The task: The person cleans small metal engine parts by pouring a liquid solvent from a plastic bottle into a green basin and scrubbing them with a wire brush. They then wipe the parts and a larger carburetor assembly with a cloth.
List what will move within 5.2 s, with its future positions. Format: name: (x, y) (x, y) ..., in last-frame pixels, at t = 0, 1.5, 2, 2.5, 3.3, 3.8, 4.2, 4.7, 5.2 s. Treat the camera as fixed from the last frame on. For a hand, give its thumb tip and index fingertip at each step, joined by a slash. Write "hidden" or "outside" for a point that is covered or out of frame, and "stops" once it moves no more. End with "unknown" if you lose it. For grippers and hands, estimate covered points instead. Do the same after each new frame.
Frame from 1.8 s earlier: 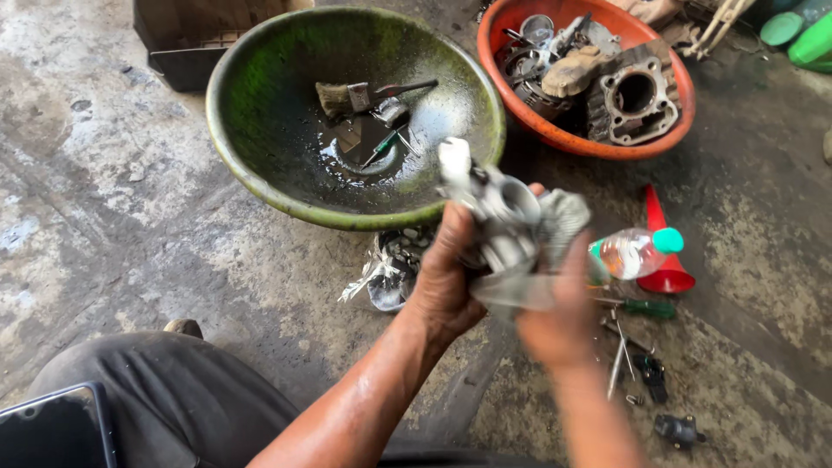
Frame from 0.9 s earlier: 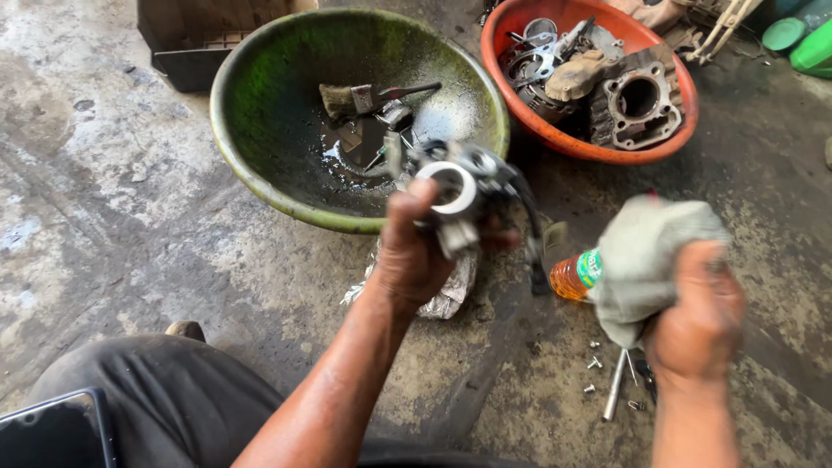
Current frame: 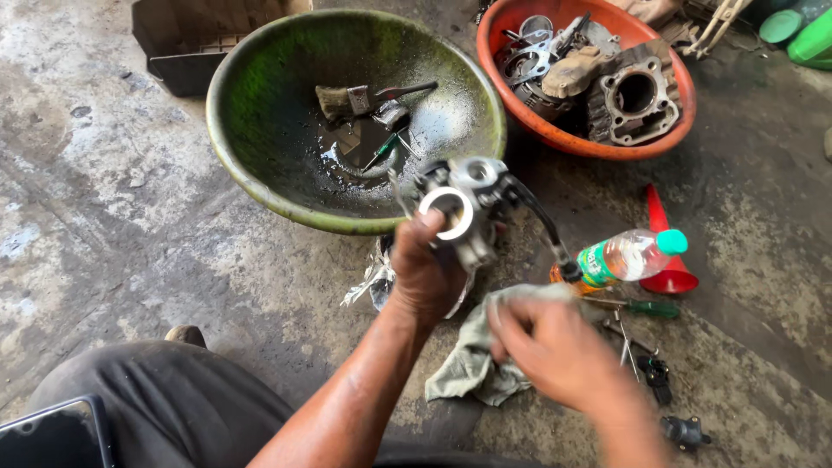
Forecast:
metal carburetor assembly with black hose: (462, 205) (483, 231) (475, 223) (464, 220) (467, 214) (475, 216) (505, 234) (480, 222) (482, 238)
grey-green wiping cloth: (484, 348) (458, 349) (479, 309) (460, 317) (462, 324) (508, 282) (480, 325) (491, 324) (461, 330)
left hand: (431, 212)/(471, 181) (478, 231)/(458, 183) (466, 230)/(451, 182) (451, 219)/(431, 184) (431, 209)/(438, 177) (460, 217)/(439, 179) (510, 245)/(492, 183) (503, 256)/(496, 197) (510, 278)/(501, 211)
right hand: (504, 316)/(501, 327) (496, 293)/(506, 268) (497, 282)/(493, 262) (484, 297)/(475, 270) (475, 273)/(482, 262) (531, 271)/(502, 257) (545, 270)/(520, 267) (545, 323)/(532, 295) (460, 367)/(484, 367)

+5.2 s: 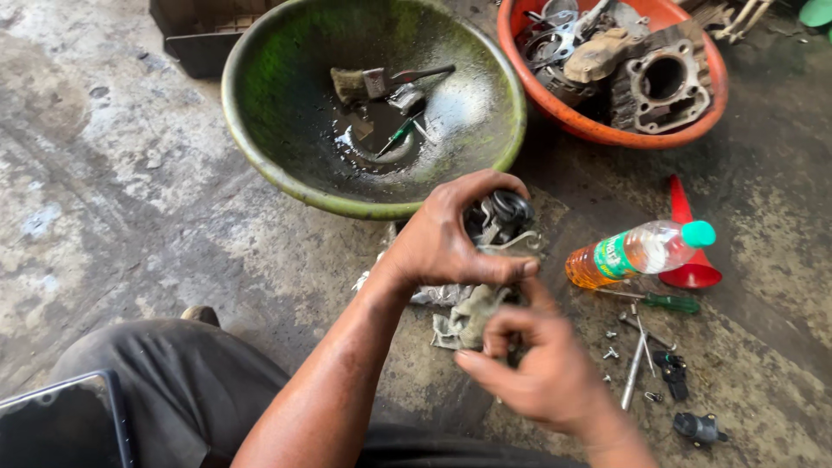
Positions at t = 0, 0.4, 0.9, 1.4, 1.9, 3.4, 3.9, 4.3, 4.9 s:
metal carburetor assembly with black hose: (499, 226) (508, 231) (512, 227) (493, 202) (505, 214) (546, 251) (530, 267) (503, 271) (535, 333)
grey-green wiping cloth: (473, 320) (469, 321) (464, 333) (561, 303) (519, 283) (604, 303) (627, 308) (609, 302) (614, 278)
left hand: (527, 268)/(519, 198) (527, 274)/(520, 202) (539, 265)/(530, 188) (499, 202)/(487, 153) (539, 241)/(514, 178) (571, 270)/(561, 225) (492, 243)/(549, 221) (428, 197)/(531, 234) (544, 297)/(596, 276)
right hand: (471, 357)/(496, 358) (486, 338)/(502, 333) (490, 331)/(509, 334) (653, 308)/(666, 290) (514, 302)/(552, 264) (642, 274)/(633, 265) (693, 263)/(711, 250) (668, 286)/(660, 272) (659, 261)/(653, 236)

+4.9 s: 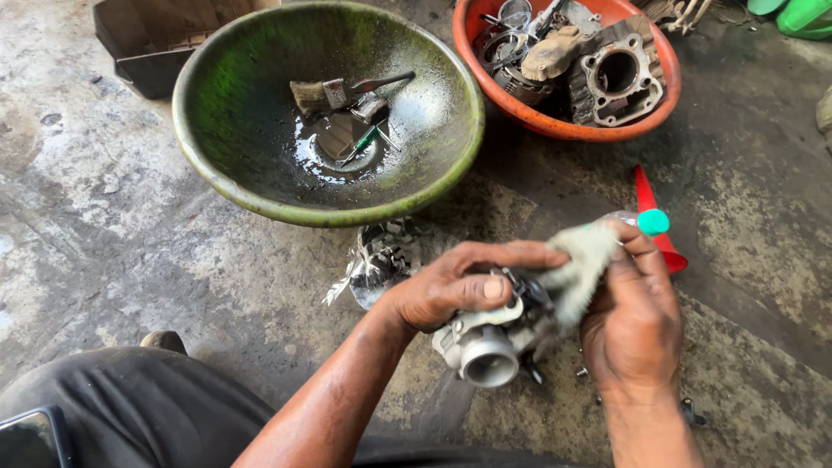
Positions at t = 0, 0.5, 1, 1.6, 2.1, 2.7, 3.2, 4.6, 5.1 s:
metal carburetor assembly with black hose: (497, 331) (488, 301) (455, 283) (471, 282) (474, 280) (516, 238) (504, 235) (499, 233) (458, 203)
grey-green wiping cloth: (575, 270) (567, 314) (492, 344) (462, 327) (463, 334) (518, 305) (462, 311) (452, 330) (489, 320)
left hand: (498, 296)/(555, 271) (492, 245)/(525, 226) (478, 210)/(490, 241) (484, 278)/(504, 254) (486, 291)/(503, 267) (522, 283)/(517, 176) (520, 265)/(508, 178) (510, 232)/(491, 191) (436, 189)/(440, 146)
right hand: (615, 251)/(608, 227) (636, 243)/(606, 233) (517, 327)/(512, 283) (470, 360)/(461, 278) (495, 355)/(473, 294) (527, 369)/(483, 309) (486, 316)/(467, 271) (469, 325)/(485, 286) (554, 308)/(545, 298)

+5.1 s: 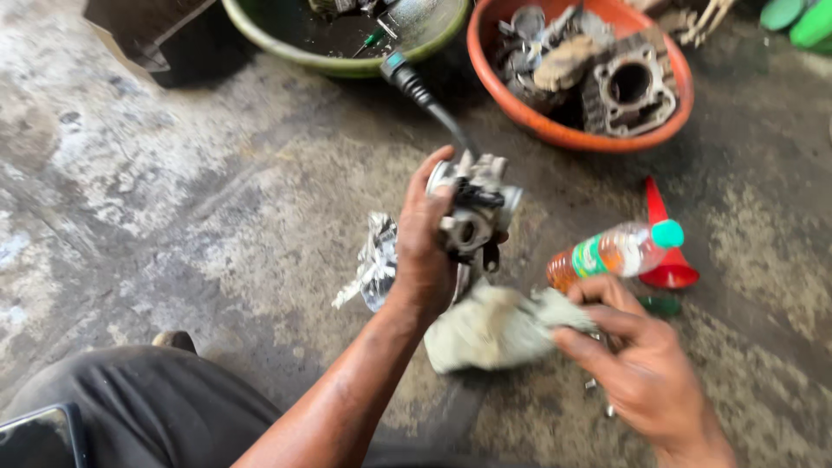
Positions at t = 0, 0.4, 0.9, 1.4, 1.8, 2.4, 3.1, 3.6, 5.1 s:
metal carburetor assembly with black hose: (472, 208) (495, 232) (495, 232) (499, 242) (477, 235) (490, 253) (484, 236) (487, 249) (482, 234)
grey-green wiping cloth: (501, 328) (488, 342) (489, 330) (533, 347) (525, 298) (517, 316) (576, 314) (573, 289) (516, 259)
left hand: (450, 193)/(454, 150) (475, 223)/(473, 190) (481, 217)/(484, 183) (476, 219)/(494, 188) (439, 198)/(470, 170) (452, 217)/(485, 196) (441, 201)/(496, 212) (437, 197)/(495, 216) (436, 219)/(484, 232)
right hand: (567, 316)/(558, 306) (495, 302)/(517, 274) (493, 309)/(508, 286) (591, 281)/(589, 269) (568, 290)/(549, 263) (549, 269)/(534, 239) (650, 262)/(661, 220) (613, 283)/(606, 261) (489, 312)/(483, 271)

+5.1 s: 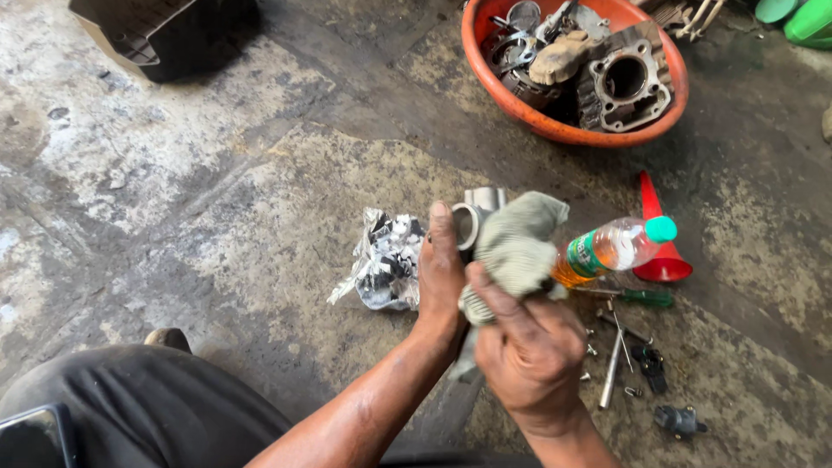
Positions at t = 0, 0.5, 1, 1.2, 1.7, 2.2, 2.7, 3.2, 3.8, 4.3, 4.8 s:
metal carburetor assembly with black hose: (478, 229) (485, 235) (506, 252) (483, 252) (466, 218) (562, 214) (491, 194) (527, 241) (552, 231) (557, 226) (532, 243)
grey-green wiping cloth: (514, 254) (524, 336) (503, 315) (539, 296) (535, 301) (533, 290) (551, 320) (536, 322) (533, 310) (536, 308) (518, 322)
left hand: (432, 213)/(481, 226) (452, 204)/(480, 211) (444, 202)/(500, 203) (437, 203)/(511, 204) (416, 208)/(466, 196) (499, 221)/(460, 211) (469, 222)/(458, 177) (501, 243)/(515, 199) (505, 226)/(510, 246) (510, 238)/(512, 200) (472, 199)/(506, 272)
right hand: (486, 307)/(480, 266) (586, 285)/(560, 225) (517, 297)/(559, 212) (537, 297)/(554, 229) (545, 287)/(536, 251) (583, 266)/(567, 244) (612, 269)/(586, 254) (576, 294)/(535, 260) (579, 255)/(544, 240) (581, 267)/(552, 233) (572, 329)/(561, 230)

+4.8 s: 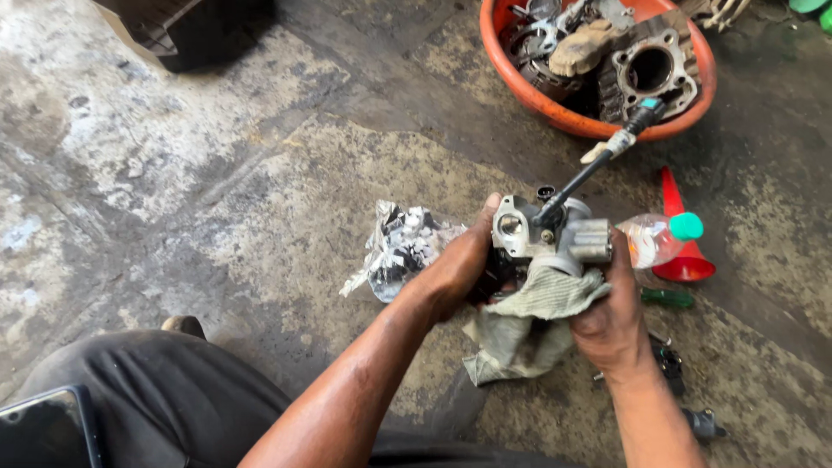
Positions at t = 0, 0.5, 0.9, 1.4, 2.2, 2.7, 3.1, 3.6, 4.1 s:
metal carburetor assembly with black hose: (549, 239) (540, 254) (538, 260) (517, 249) (465, 205) (488, 223) (491, 227) (465, 207) (494, 227)
grey-green wiping cloth: (533, 319) (536, 332) (537, 335) (511, 328) (551, 311) (498, 282) (489, 299) (515, 296) (475, 300)
left hand: (488, 192)/(521, 268) (493, 198)/(516, 256) (508, 213)/(527, 256) (487, 195)/(495, 231) (418, 176)/(445, 192) (449, 179)/(460, 213) (455, 193)/(464, 223) (417, 177)/(443, 196) (458, 186)/(463, 209)
right hand: (590, 327)/(579, 226) (579, 327)/(564, 230) (570, 327)/(566, 235) (570, 314)/(528, 230) (592, 260)/(570, 277) (500, 319)/(520, 267) (485, 282)/(482, 279) (568, 264)/(569, 269) (492, 312)/(514, 259)

